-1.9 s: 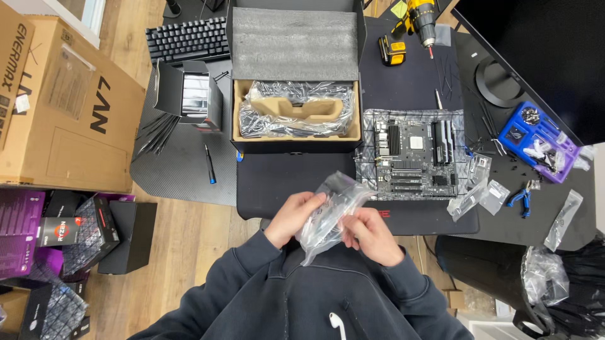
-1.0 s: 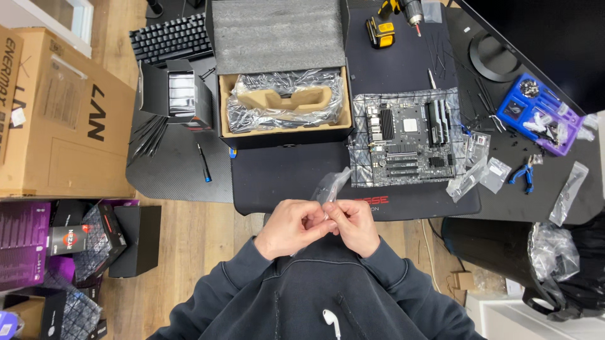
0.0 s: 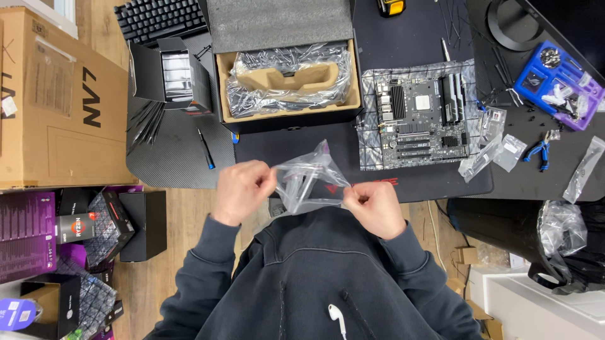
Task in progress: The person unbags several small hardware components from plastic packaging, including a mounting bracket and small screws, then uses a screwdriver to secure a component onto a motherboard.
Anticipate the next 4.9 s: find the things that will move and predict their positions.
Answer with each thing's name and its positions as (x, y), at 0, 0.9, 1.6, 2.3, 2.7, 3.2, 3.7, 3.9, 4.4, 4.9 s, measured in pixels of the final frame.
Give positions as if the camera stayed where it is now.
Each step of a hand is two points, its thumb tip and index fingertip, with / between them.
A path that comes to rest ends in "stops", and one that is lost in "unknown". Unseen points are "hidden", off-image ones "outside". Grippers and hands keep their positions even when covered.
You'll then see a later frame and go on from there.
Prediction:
large clear zip bag: (308, 179) (300, 178) (279, 181) (288, 188) (294, 187) (297, 183) (299, 178) (285, 182) (285, 184) (292, 176)
clear packet of dark screws: hidden (324, 170) (333, 153) (317, 162) stops
tiny clear hardware packet with white label: hidden hidden hidden hidden hidden hidden (354, 156) (347, 151) (329, 133) (329, 133)
purple thermal paste syringe: (321, 147) (286, 149) (261, 153) (279, 160) (287, 160) (288, 154) (288, 147) (269, 156) (275, 157) (274, 151)
left hand: (274, 169)/(265, 188) (303, 186)/(291, 206) (264, 183)/(264, 203) (284, 190)/(279, 210) (289, 189)/(282, 208) (290, 182)/(283, 204) (285, 179)/(281, 201) (277, 178)/(274, 198) stops
right hand: (345, 189)/(353, 208) (320, 177)/(329, 185) (328, 159)/(329, 160) (293, 205)/(299, 203) (302, 200)/(303, 197) (317, 182)/(313, 187) (363, 155)/(359, 157) (352, 145)/(350, 146) (292, 175)/(296, 174) (351, 165)/(352, 165)

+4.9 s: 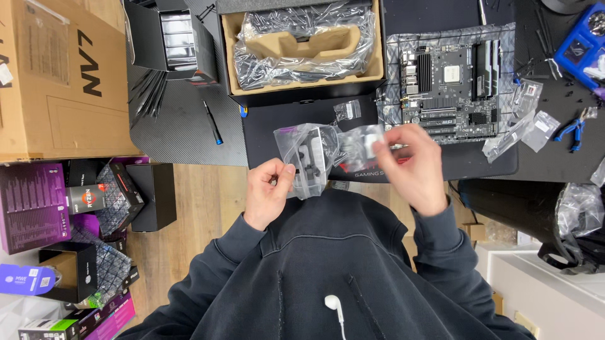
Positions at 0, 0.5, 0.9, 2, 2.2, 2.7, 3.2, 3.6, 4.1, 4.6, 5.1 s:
large clear zip bag: (306, 159) (303, 160) (303, 170) (306, 171) (320, 171) (333, 174) (329, 182) (290, 175) (296, 179) (318, 167) (320, 171)
small clear packet of metal standoffs: (360, 147) (334, 126) stops
purple thermal paste syringe: (287, 130) (289, 129) (298, 144) (290, 153) (310, 143) (327, 150) (332, 179) (369, 142) (361, 117) stops
left hand: (292, 165)/(289, 186) (287, 163)/(285, 183) (308, 177)/(300, 196) (319, 191)/(304, 209) (322, 192)/(307, 210) (324, 193)/(311, 212) (322, 193)/(312, 209) (287, 181)/(285, 200) (283, 178)/(281, 198) (280, 178)/(287, 176) (316, 193)/(312, 174)
right hand: (372, 147)/(374, 148) (338, 143)/(339, 132) (307, 175)/(314, 174) (314, 192)/(302, 188) (325, 169)/(314, 154) (339, 169)/(336, 161) (342, 182)/(344, 178) (369, 151)/(374, 160) (327, 167)/(332, 156) (327, 178)/(322, 168) (334, 178)/(333, 163)

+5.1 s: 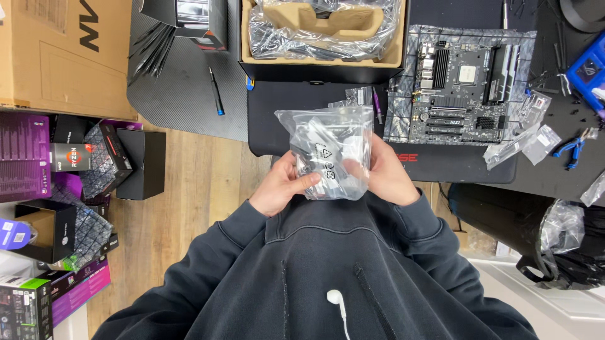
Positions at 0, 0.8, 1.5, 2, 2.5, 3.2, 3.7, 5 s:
large clear zip bag: (329, 152) (331, 153) (308, 129) (283, 168) (310, 153) (318, 148) (308, 141) (315, 142)
black backplate in clear bag: (333, 154) (341, 154) (393, 124) (460, 193) (380, 259) (345, 211) stops
left hand: (321, 174)/(319, 155) (318, 179)/(323, 154) (299, 157)/(305, 138) (270, 127)/(299, 160) (276, 127)/(321, 143) (289, 131)/(326, 135) (284, 124)/(317, 124) (297, 137)/(324, 142)
right hand: (342, 161)/(343, 145) (358, 158)/(361, 156) (408, 150)/(405, 143) (461, 174)/(450, 160) (370, 183)/(344, 179) (304, 173)/(314, 164) (334, 164)/(322, 163) (324, 167)/(330, 157)

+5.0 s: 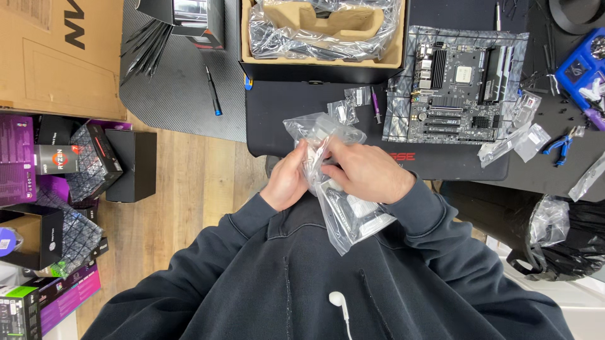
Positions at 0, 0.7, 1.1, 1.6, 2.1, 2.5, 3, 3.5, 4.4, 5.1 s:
black backplate in clear bag: (354, 214) (358, 219) (358, 214) (363, 227) (349, 223) (349, 222) (354, 221) (363, 220) (351, 215) (349, 223)
left hand: (301, 139)/(328, 144) (307, 139)/(330, 144) (303, 137)/(329, 138) (290, 133)/(318, 125) (293, 136)/(318, 128) (297, 133)/(329, 126) (295, 132)/(320, 132) (319, 158)/(324, 144) (314, 134)/(327, 147) (321, 147)/(325, 157)
right hand: (328, 168)/(334, 158) (333, 172)/(335, 166) (340, 162)/(339, 157) (349, 175)/(340, 176) (335, 170)/(337, 161) (332, 175)/(333, 161) (334, 168)/(337, 159) (346, 155)/(347, 150) (342, 163)/(332, 157) (332, 170)/(327, 162)

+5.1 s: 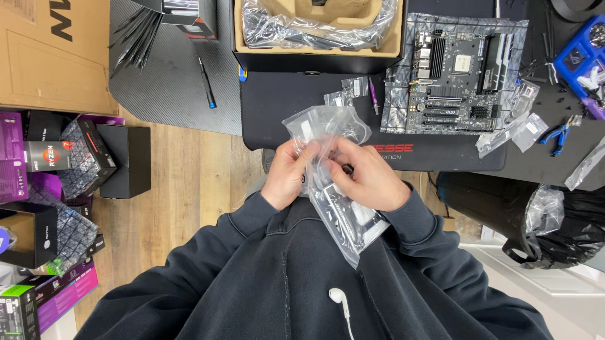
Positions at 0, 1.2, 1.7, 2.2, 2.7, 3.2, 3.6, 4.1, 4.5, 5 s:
large clear zip bag: (324, 139) (325, 138) (323, 139) (328, 137) (320, 128) (291, 135) (228, 150) (215, 172) (225, 158) (281, 130)
black backplate in clear bag: (348, 217) (348, 220) (350, 221) (341, 210) (352, 209) (408, 193) (315, 125) (307, 110) stops
black mounting brackets: hidden hidden hidden hidden (337, 136) (418, 118) (334, 92) (306, 79) stops
left hand: (319, 141)/(322, 151) (304, 124)/(329, 132) (299, 121)/(326, 132) (310, 130)/(326, 145) (295, 116)/(320, 122) (265, 119)/(287, 124) (205, 137)/(225, 137) (186, 158)/(208, 155) (199, 144)/(220, 144) (242, 152)/(244, 148)
right hand: (330, 164)/(324, 156) (319, 170)/(330, 172) (323, 166)/(333, 175) (328, 151)/(322, 141) (344, 152)/(351, 136) (411, 133)/(423, 119) (331, 93)/(342, 90) (333, 102)/(343, 99) (328, 123)/(330, 114) (325, 169)/(331, 159)

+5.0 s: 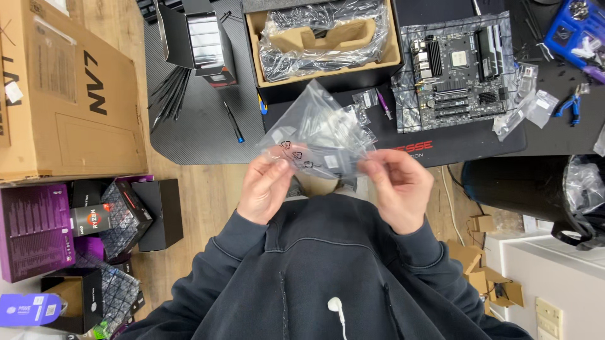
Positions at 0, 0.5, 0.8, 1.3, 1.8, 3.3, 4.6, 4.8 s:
large clear zip bag: (317, 137) (341, 192) (363, 197) (365, 194) (351, 181) (347, 172) (307, 128) (305, 135)
left hand: (285, 164)/(287, 159) (318, 190)/(322, 168) (338, 212)/(348, 174) (326, 203)/(324, 202) (369, 196)/(371, 190) (315, 187)/(283, 178) (302, 128)/(305, 125) (327, 141)/(324, 143)
right hand: (362, 163)/(365, 154) (367, 197)/(366, 196) (392, 216)/(385, 211) (413, 204)/(414, 204) (382, 198)/(385, 203) (400, 181)/(407, 180) (326, 146)/(329, 152) (327, 155)/(328, 161)

